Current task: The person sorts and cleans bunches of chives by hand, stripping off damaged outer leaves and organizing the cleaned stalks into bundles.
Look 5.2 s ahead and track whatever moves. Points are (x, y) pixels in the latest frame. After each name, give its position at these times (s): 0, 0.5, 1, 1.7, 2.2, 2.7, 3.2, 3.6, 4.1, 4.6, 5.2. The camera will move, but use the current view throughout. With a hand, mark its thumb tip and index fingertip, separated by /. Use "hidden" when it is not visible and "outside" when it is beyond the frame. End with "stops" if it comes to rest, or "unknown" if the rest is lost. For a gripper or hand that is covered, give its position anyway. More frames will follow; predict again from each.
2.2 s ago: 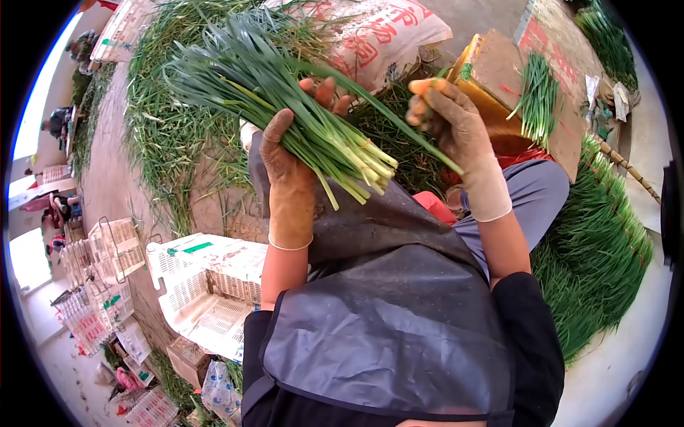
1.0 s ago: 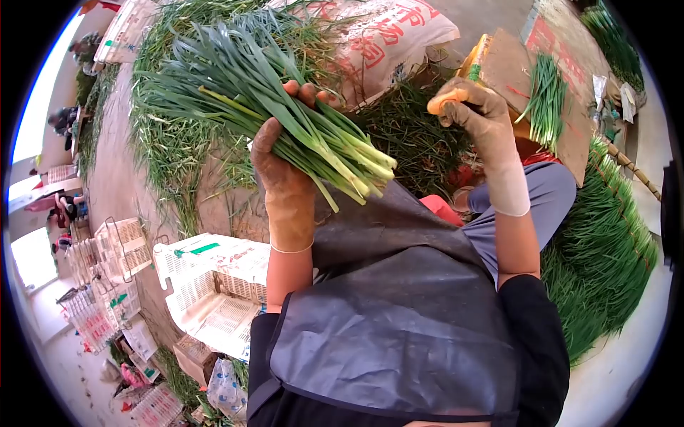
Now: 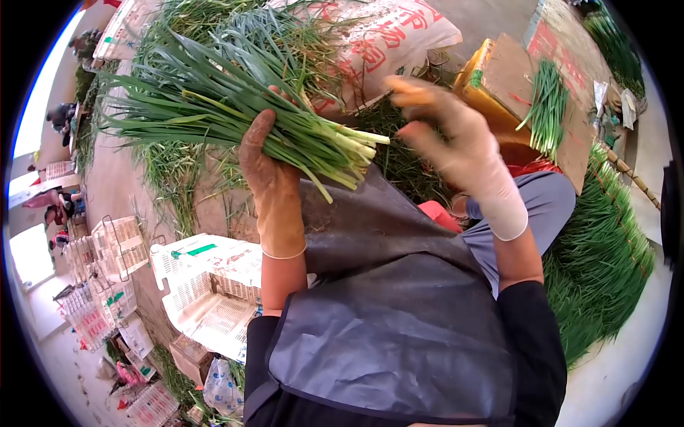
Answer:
bunch of cleaned chives with pale stems: (254, 115) (276, 112) (218, 130) (235, 124) (238, 123) (227, 128) (261, 123) (264, 114) (267, 107) (258, 117) (251, 117)
left hand: (267, 115)/(263, 88) (275, 110)/(289, 80) (226, 130)/(228, 107) (248, 116)/(245, 98) (249, 121)/(243, 102) (240, 122)/(239, 102) (260, 124)/(274, 76) (281, 111)/(290, 88) (297, 105)/(300, 92) (264, 114)/(270, 93) (251, 129)/(269, 74)
right hand: (413, 126)/(404, 91) (367, 139)/(360, 123) (425, 129)/(428, 122) (398, 112)/(391, 94) (371, 119)/(369, 121) (408, 130)/(405, 116) (355, 135)/(349, 137) (352, 135)/(352, 128) (369, 119)/(373, 117) (372, 123)/(347, 91) (331, 146)/(308, 95)

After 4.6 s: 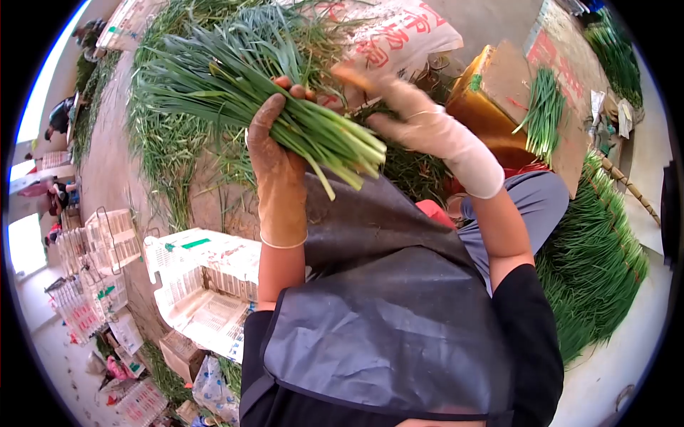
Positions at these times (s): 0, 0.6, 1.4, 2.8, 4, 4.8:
bunch of cleaned chives with pale stems: (267, 105) (262, 103) (271, 114) (277, 113) (264, 104) (239, 101)
left hand: (274, 102)/(280, 82) (263, 112)/(281, 64) (258, 136)/(310, 71) (247, 111)/(319, 89) (263, 85)/(267, 73) (227, 82)/(230, 70)
right hand: (378, 116)/(355, 84) (339, 135)/(321, 84) (399, 78)/(392, 66) (438, 58)/(432, 52) (431, 97)/(429, 78) (444, 111)/(441, 109)

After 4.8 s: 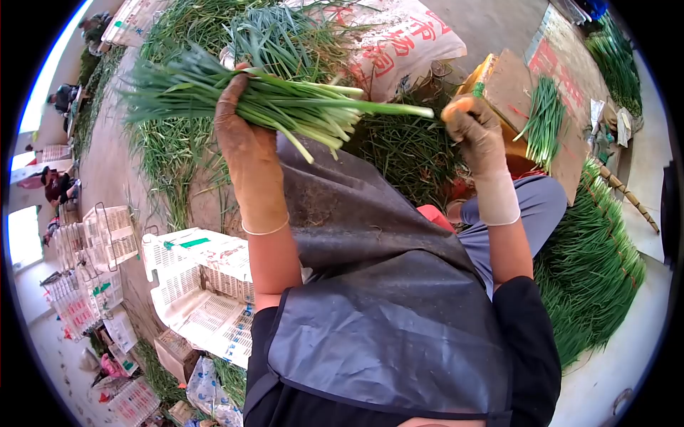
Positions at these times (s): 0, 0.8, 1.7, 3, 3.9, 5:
bunch of cleaned chives with pale stems: (251, 98) (264, 89) (351, 68) (361, 143) (342, 142) (300, 128)
left hand: (240, 79)/(243, 67) (301, 82)/(294, 63) (424, 135)/(408, 101) (378, 230)/(378, 202) (363, 204)/(364, 173) (346, 185)/(340, 154)
right hand: (450, 117)/(448, 115) (388, 117)/(401, 45) (381, 159)/(432, 91) (439, 126)/(444, 107) (509, 128)/(491, 133) (450, 100)/(452, 77)

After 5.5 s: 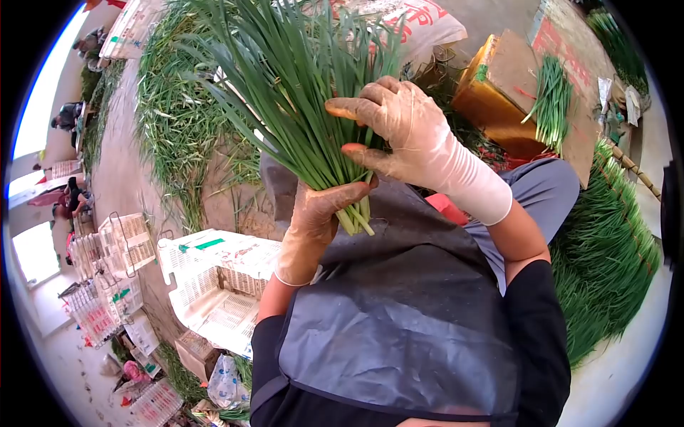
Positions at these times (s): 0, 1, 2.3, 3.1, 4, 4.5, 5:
bunch of cleaned chives with pale stems: (305, 123) (334, 134) (354, 90) (447, 23) outside (591, 70) hidden
left hand: (364, 190)/(355, 152) (350, 196)/(354, 167) (361, 167)/(344, 114) (464, 105)/(462, 67) (553, 21)/(547, 13) outside unknown
right hand: (354, 152)/(331, 98) (447, 26)/(450, 20) (465, 62)/(471, 57) (454, 68)/(468, 36) (544, 65)/(559, 40) (599, 123)/(595, 110) unknown

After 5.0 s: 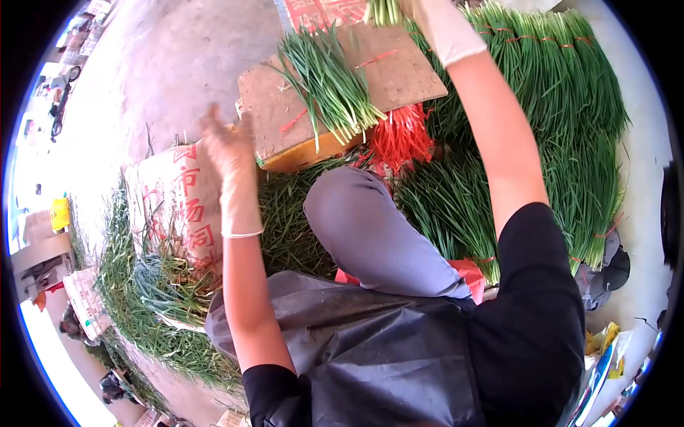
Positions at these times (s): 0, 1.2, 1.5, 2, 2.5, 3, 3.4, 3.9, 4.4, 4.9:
bunch of untrimmed chives with dirty stems: (171, 286) (171, 286) (172, 297) (160, 275) (170, 282) (176, 294) (177, 310) (154, 329) (163, 309) (134, 349)

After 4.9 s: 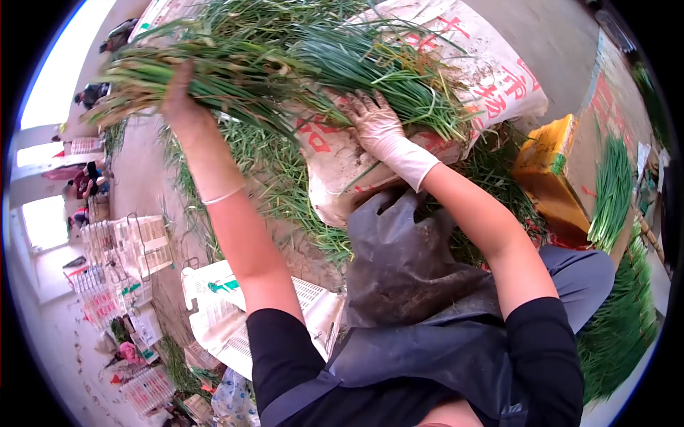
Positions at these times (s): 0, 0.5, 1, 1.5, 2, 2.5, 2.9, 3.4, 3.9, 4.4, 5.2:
bunch of untrimmed chives with dirty stems: (203, 80) (154, 77) (436, 172) (506, 149) (565, 7) outside (599, 57) (518, 343) (407, 321) (415, 315) (391, 299)
right hand: (347, 130)/(340, 100) (328, 64)/outside (496, 109)/(481, 87) (495, 210)/(525, 64) (535, 20)/outside (496, 38)/(497, 34) (591, 89)/(587, 42) (598, 211)/(584, 191) (521, 199)/(521, 187) (440, 285)/(428, 260) (458, 241)/(447, 213)

